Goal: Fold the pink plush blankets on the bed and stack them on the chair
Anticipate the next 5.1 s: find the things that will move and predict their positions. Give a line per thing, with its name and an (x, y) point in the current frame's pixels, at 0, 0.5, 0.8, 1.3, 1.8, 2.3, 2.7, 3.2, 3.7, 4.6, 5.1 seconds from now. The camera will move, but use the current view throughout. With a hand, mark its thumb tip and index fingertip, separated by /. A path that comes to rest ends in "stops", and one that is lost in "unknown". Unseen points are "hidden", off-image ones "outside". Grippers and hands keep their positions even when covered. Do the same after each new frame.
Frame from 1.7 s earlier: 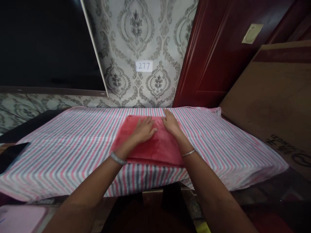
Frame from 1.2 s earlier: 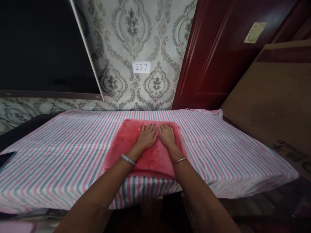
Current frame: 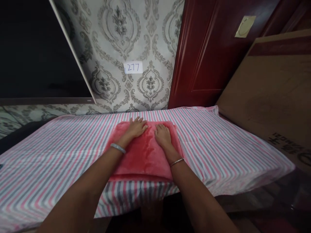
folded pink plush blanket: (144, 149) (144, 149) (144, 149) (144, 149) (144, 149) (144, 149) (144, 149) (144, 149) (144, 149) (145, 151) (150, 160)
left hand: (146, 126)/(146, 123) (147, 128)/(148, 124) (146, 128)/(147, 125) (148, 128)/(150, 126) (127, 124)/(126, 127) (128, 129)/(125, 123) (130, 142)/(130, 132) (130, 141)/(130, 132) (125, 139)/(120, 131) (117, 147)/(118, 141) (119, 163)/(122, 151)
right hand: (156, 129)/(155, 125) (156, 129)/(155, 126) (152, 125)/(152, 123) (151, 127)/(152, 125) (152, 127)/(152, 124) (152, 127)/(151, 124) (152, 126)/(152, 124) (154, 144)/(153, 136) (172, 147)/(174, 136) (183, 150)/(185, 142) (196, 165)/(188, 160)

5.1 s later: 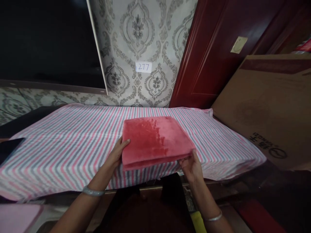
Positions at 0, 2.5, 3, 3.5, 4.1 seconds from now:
folded pink plush blanket: (155, 141) (157, 148) (157, 145) (159, 143) (154, 139)
left hand: (132, 140)/(132, 134) (127, 137)/(125, 138) (127, 136)/(125, 137) (133, 140)/(130, 134) (115, 120)/(112, 118)

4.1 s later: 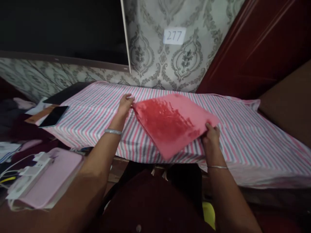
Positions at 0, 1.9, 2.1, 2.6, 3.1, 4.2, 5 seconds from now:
folded pink plush blanket: (173, 123) (151, 121) (159, 119) (162, 111) stops
left hand: (134, 98)/(132, 95) (134, 95)/(130, 90) (154, 102)/(153, 97) (179, 115)/(189, 115) (178, 116)/(185, 114) (177, 118)/(185, 114) (175, 117)/(184, 113)
right hand: (206, 121)/(211, 121) (193, 132)/(196, 124) (197, 131)/(196, 123) (193, 123)/(190, 120) unknown

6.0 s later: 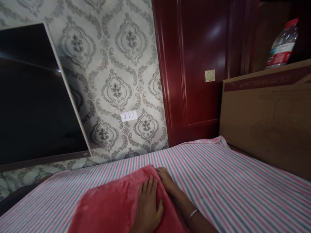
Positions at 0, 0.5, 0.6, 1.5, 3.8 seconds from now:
folded pink plush blanket: (126, 208) (126, 208) (126, 208) (126, 208) outside
left hand: (156, 201)/(156, 181) (158, 202)/(158, 181) (158, 202)/(158, 181) (162, 201)/(162, 183) outside

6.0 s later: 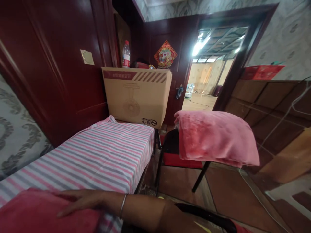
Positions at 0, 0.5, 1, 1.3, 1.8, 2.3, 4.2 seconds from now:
folded pink plush blanket: (41, 219) (53, 230) outside outside outside outside (198, 126)
right hand: (48, 227)/(51, 195) (95, 178)/(94, 153) (117, 178)/(113, 160) (108, 166)/(105, 150) (139, 181)/(138, 185) (127, 209)/(124, 217) unknown

